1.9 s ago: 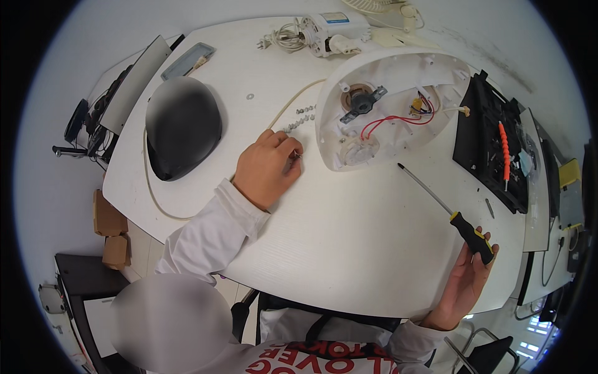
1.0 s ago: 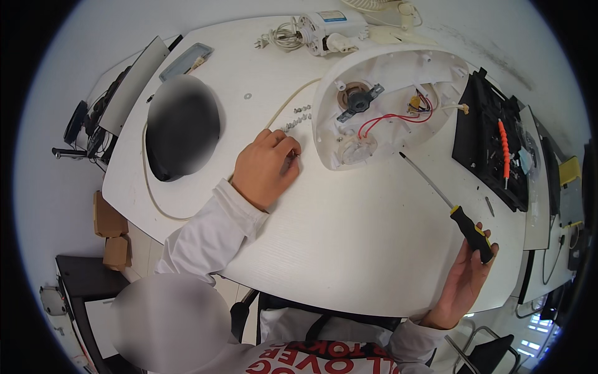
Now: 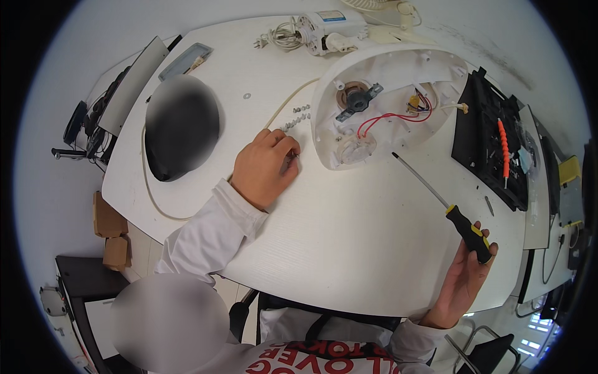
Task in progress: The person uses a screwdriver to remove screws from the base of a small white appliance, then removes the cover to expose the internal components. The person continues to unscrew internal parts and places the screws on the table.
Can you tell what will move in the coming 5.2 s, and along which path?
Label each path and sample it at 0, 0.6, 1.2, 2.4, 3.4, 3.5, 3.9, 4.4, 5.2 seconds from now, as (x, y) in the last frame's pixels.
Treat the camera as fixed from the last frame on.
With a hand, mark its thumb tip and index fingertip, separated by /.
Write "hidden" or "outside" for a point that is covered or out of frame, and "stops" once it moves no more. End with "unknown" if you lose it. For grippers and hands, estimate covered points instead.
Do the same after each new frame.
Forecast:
black and yellow screwdriver: (447, 207) (443, 211) (437, 216) (434, 214) (430, 218) stops
right hand: (471, 255)/(491, 245) (468, 254)/(479, 243) (457, 257)/(464, 258) (445, 258)/(470, 247) (439, 259)/(456, 246) (437, 259)/(460, 246) (433, 262)/(456, 249) stops

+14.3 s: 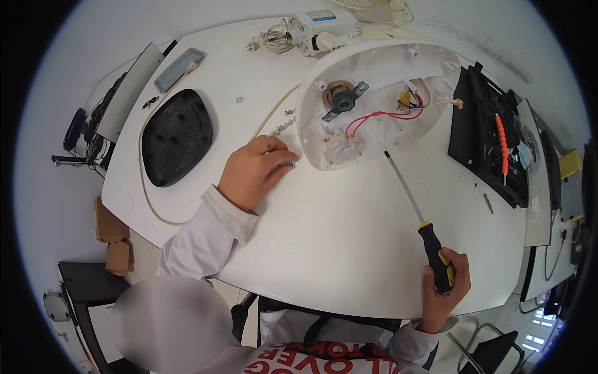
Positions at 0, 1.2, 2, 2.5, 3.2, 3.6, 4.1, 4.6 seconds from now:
black and yellow screwdriver: hidden (420, 220) (421, 220) (421, 220) (436, 227) (394, 233) (389, 225) (388, 226)
left hand: (285, 170)/(289, 159) (286, 172)/(289, 158) (288, 171)/(288, 158) (290, 173)/(289, 158) (291, 170)/(289, 143) (292, 172)/(296, 130) stops

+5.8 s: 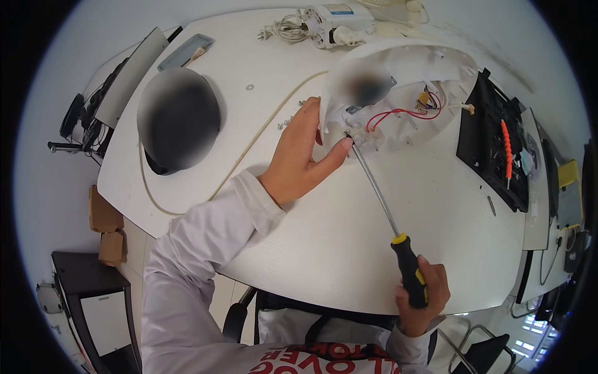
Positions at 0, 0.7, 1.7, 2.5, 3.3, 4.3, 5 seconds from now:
black and yellow screwdriver: (392, 225) (393, 229) (383, 229) (403, 228) (417, 220) (400, 229) (405, 225)
right hand: (392, 285)/(420, 256) (395, 287)/(417, 260) (373, 295)/(394, 280) (403, 293)/(423, 294) (450, 314)/(483, 279) (402, 305)/(427, 329) (407, 311)/(444, 297)

